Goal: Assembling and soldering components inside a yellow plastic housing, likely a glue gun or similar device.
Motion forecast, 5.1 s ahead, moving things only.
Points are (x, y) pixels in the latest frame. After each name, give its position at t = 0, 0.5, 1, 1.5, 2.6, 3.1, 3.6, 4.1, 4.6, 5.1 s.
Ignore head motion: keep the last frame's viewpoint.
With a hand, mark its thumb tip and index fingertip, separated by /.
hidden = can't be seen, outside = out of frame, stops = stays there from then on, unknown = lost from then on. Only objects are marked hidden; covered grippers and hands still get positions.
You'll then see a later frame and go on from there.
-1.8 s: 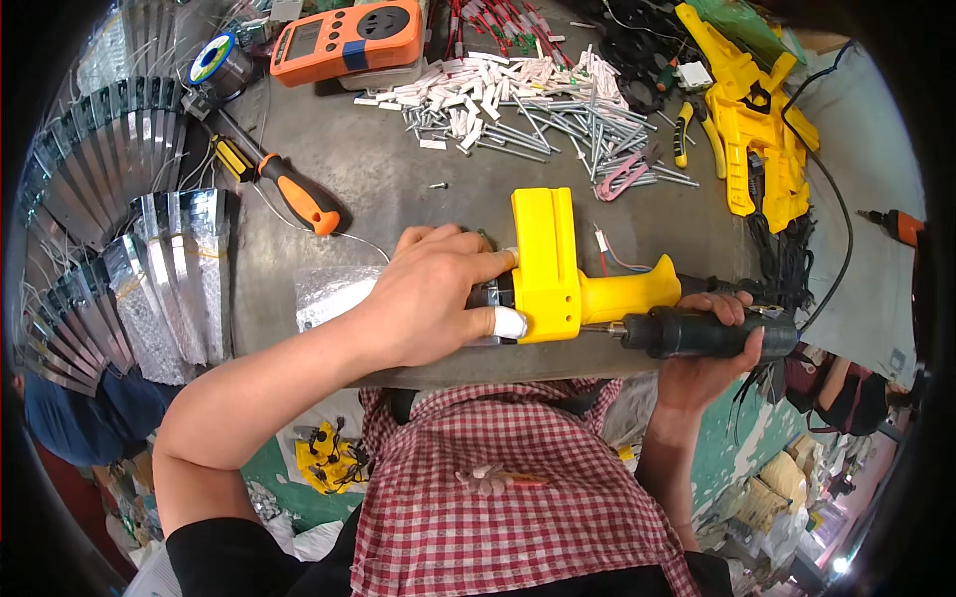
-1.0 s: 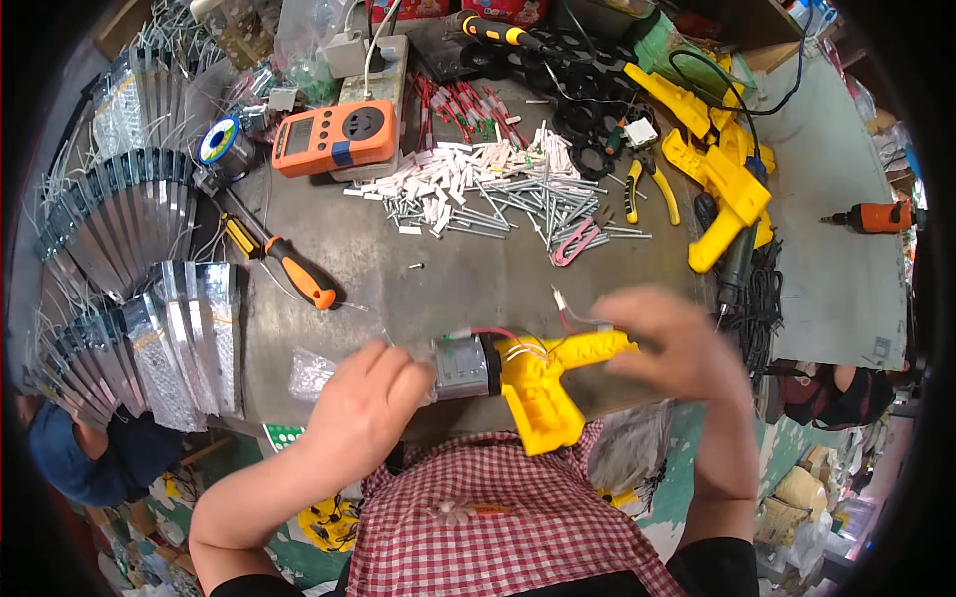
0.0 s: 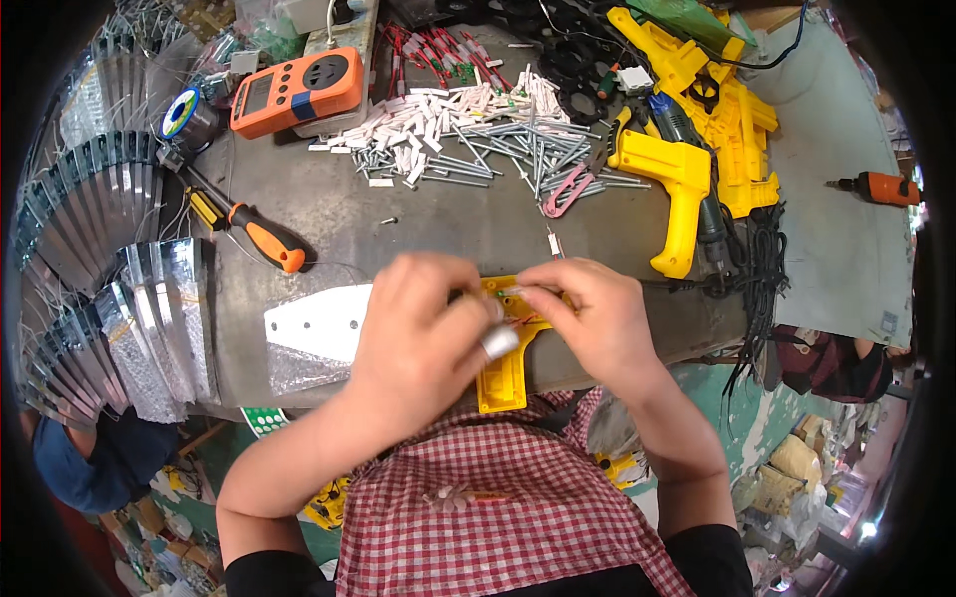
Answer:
yellow housing half with metal heating plate: (502, 306) (494, 312) (504, 313) (510, 304) (500, 303) (513, 311) (505, 323) (507, 327) (502, 329) (498, 333)
left hand: (483, 332)/(480, 307) (481, 359)/(476, 347) (491, 360)/(488, 345) (505, 366)/(536, 335) (490, 366)/(500, 358) (497, 338)/(522, 324) (488, 287)/(491, 271) (497, 288)/(498, 270) (499, 294)/(502, 250) (469, 375)/(465, 284)
right hand: (527, 295)/(529, 276) (538, 319)/(537, 307) (525, 318)/(521, 303) (615, 294)/(617, 270) (567, 283)/(560, 263) (571, 282)/(564, 266) (548, 330)/(536, 312) (551, 329)/(541, 313) (538, 334)/(525, 318) (627, 330)/(643, 311)

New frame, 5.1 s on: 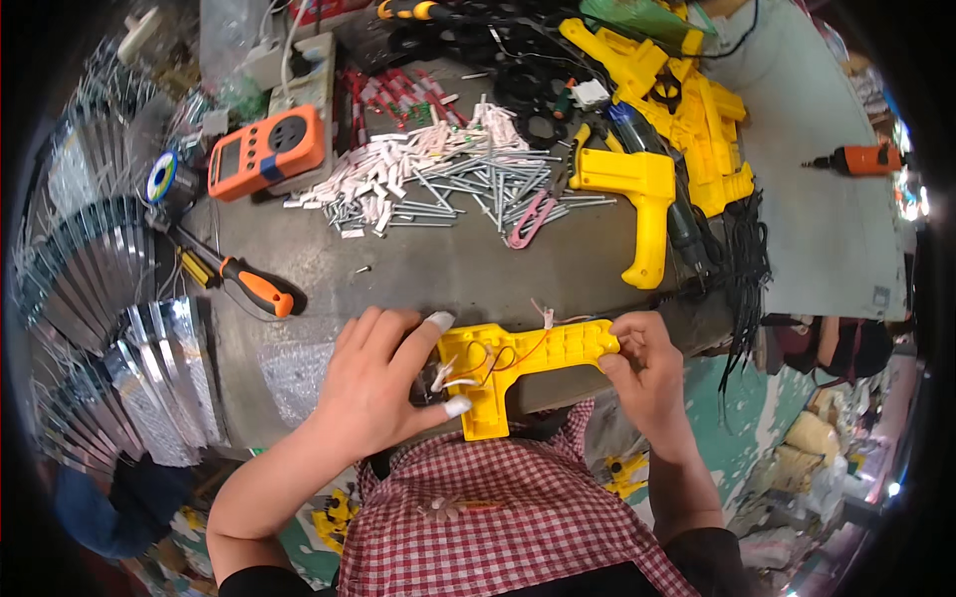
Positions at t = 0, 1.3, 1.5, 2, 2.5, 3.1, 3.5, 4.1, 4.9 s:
yellow housing half with metal heating plate: (475, 361) (472, 383) (464, 366) (466, 367) (464, 366) (460, 364) (477, 360) stops
black power cord with stripped wires: (645, 298) (645, 298) (626, 307) (611, 296) (606, 318) (574, 390) (625, 364) (591, 329) (636, 286)
small white insulating sleeve: hidden hidden hidden hidden hidden hidden hidden (415, 165) (386, 211)
left hand: (452, 403)/(438, 321) (450, 408)/(456, 357) (453, 410)/(445, 320) (441, 379)/(445, 328) (411, 379)/(404, 350) (434, 402)/(423, 376) (399, 342)/(408, 304) (400, 168)/(415, 147) (394, 216)/(425, 184)
right hand: (602, 345)/(615, 326) (552, 376)/(563, 349) (595, 320)/(597, 301) (568, 307)/(574, 296) (547, 313)/(545, 302) (541, 442)/(532, 430) (617, 475)/(627, 468) (557, 374)/(566, 368) (523, 280)/(526, 271)

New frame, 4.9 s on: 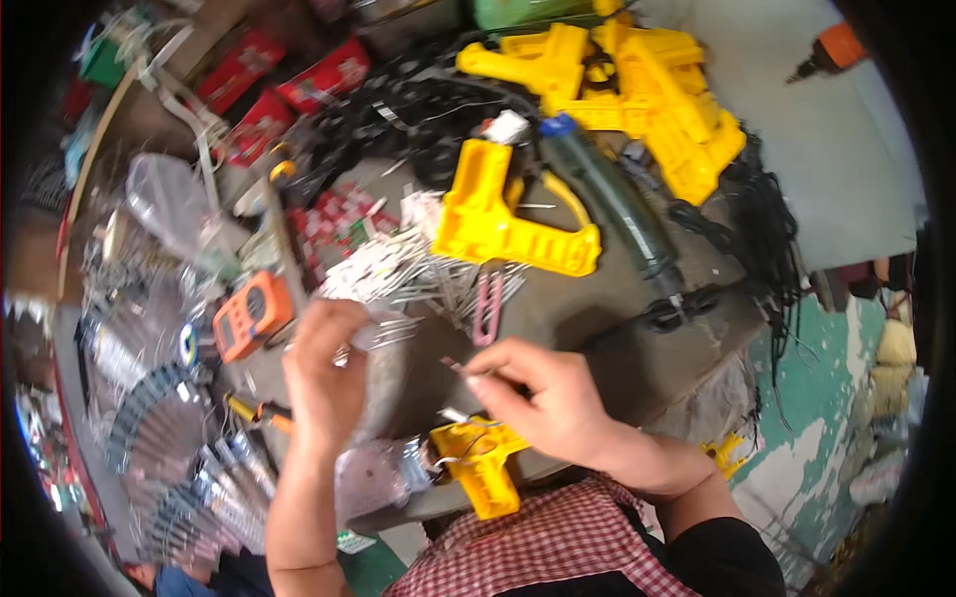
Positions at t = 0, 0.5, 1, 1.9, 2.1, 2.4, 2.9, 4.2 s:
black power cord with stripped wires: (553, 385) (537, 403) (540, 402) (544, 402) (547, 381) (555, 378) (539, 390) (530, 396)
small white insulating sleeve: (347, 354) (419, 400) (424, 402) (455, 413) (467, 409) (475, 404) (470, 401) (457, 424)
left hand: (358, 352)/(367, 321) (421, 411)/(409, 392) (429, 416)/(419, 394) (444, 422)/(438, 411) (459, 420)/(455, 403) (455, 420)/(454, 395) (421, 443)/(405, 426) (455, 444)/(442, 419)
right hand: (469, 385)/(473, 373) (466, 415)/(468, 404) (468, 417)/(469, 407) (471, 423)/(473, 394) (489, 420)/(470, 374) (505, 406)/(475, 362) (477, 409)/(473, 396) (474, 422)/(463, 414)

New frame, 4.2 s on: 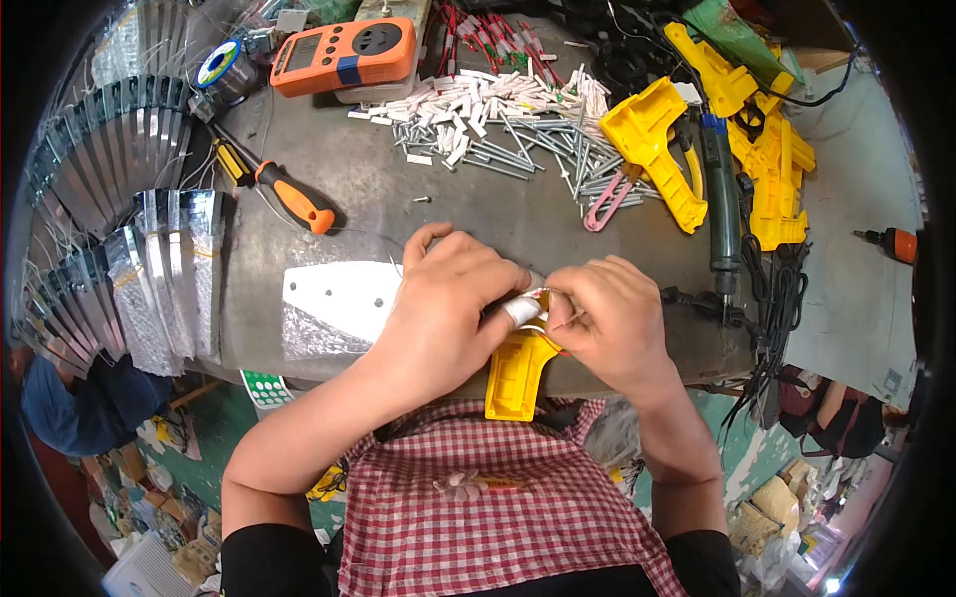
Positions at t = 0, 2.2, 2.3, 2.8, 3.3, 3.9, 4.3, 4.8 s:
black power cord with stripped wires: (620, 304) (638, 309) (646, 309) (643, 314) (635, 317) stops
small white insulating sleeve: (532, 293) (530, 263) hidden hidden hidden hidden hidden hidden
left hand: (509, 315)/(521, 278) (497, 305)/(497, 288) (491, 298)/(487, 283) (503, 321)/(499, 302) (504, 318)/(504, 295) (491, 316)/(485, 301) (495, 306)/(495, 300) (497, 304)/(494, 289)
right hand: (549, 300)/(552, 283) (553, 324)/(548, 308) (559, 350)/(553, 334) (547, 309)/(543, 296) (537, 321)/(536, 305) (528, 314)/(530, 296) (521, 327)/(522, 308) (520, 317)/(528, 304)

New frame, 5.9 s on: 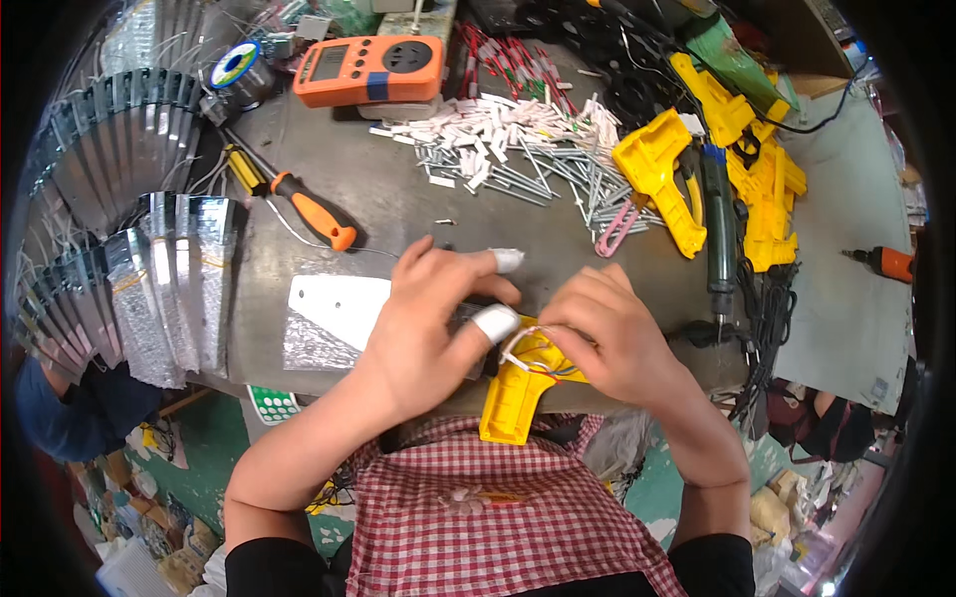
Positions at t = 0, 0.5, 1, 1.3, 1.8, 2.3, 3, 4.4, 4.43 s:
black and yellow soldering iron: hidden outside outside (740, 87) (659, 172) (648, 162) (653, 161) outside outside
orange and black screwdriver: (314, 210) (314, 210) (350, 160) (358, 140) (353, 149) stops
strand of solder wire: (376, 252) (351, 256) (343, 206) (357, 208) (368, 213) (360, 199) (368, 206) (365, 228) (365, 228)
left hand: (485, 316)/(497, 263) (404, 304)/(437, 283) (476, 296)/(505, 280) (480, 306)/(505, 298) (472, 305)/(520, 252) (476, 301)/(525, 234) (490, 296)/(534, 230) (509, 346)/(494, 232) (503, 344)/(489, 232)
right hand: (549, 344)/(543, 319) (595, 276)/(593, 245) (545, 1)/outside (752, 66)/(717, 67) (654, 125)/(631, 144) (645, 121)/(622, 139) (640, 114)/(621, 139) outside outside

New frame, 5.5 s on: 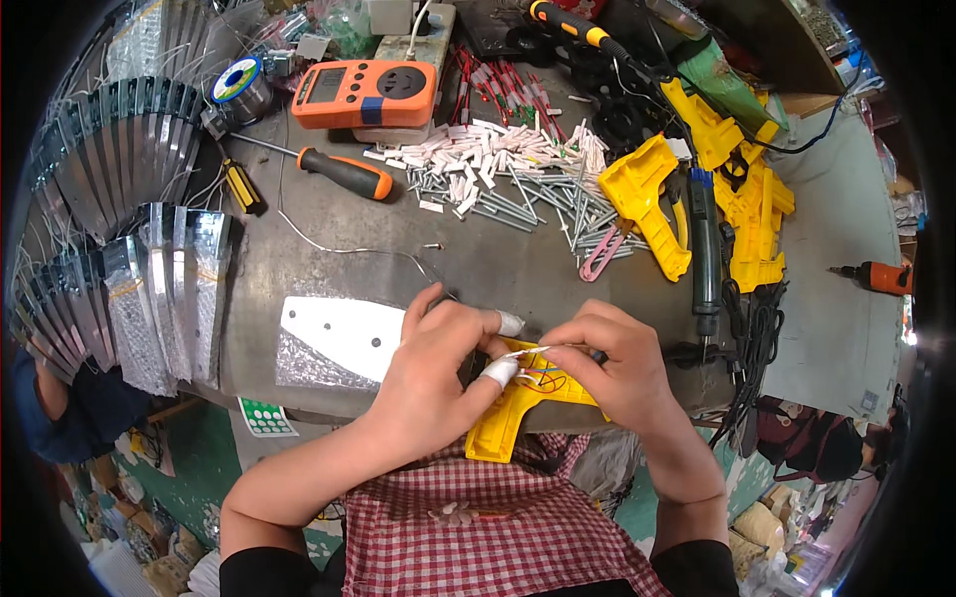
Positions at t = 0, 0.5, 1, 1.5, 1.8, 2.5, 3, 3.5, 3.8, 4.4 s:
black power cord with stripped wires: (635, 355) (632, 357) (630, 350) (628, 354) (627, 350) (634, 350) (618, 339) (624, 348) stops
small white insulating sleeve: (529, 351) (528, 354) (528, 326) stops
left hand: (501, 365)/(508, 327) (503, 366)/(515, 338) (490, 345)/(498, 302) (516, 384)/(537, 361) (502, 363)/(523, 340) (493, 350)/(500, 332) (501, 328)/(504, 305) (491, 371)/(525, 349) (472, 374)/(486, 338) (464, 397)/(460, 387)
right hand: (550, 358)/(549, 343) (548, 359)/(546, 347) (536, 380)/(546, 366) (541, 383)/(554, 367) (532, 360)/(544, 345) (538, 364)/(548, 348) (551, 383)/(553, 368) (546, 381)/(554, 365) (522, 385)/(529, 366) (498, 394)/(503, 376)

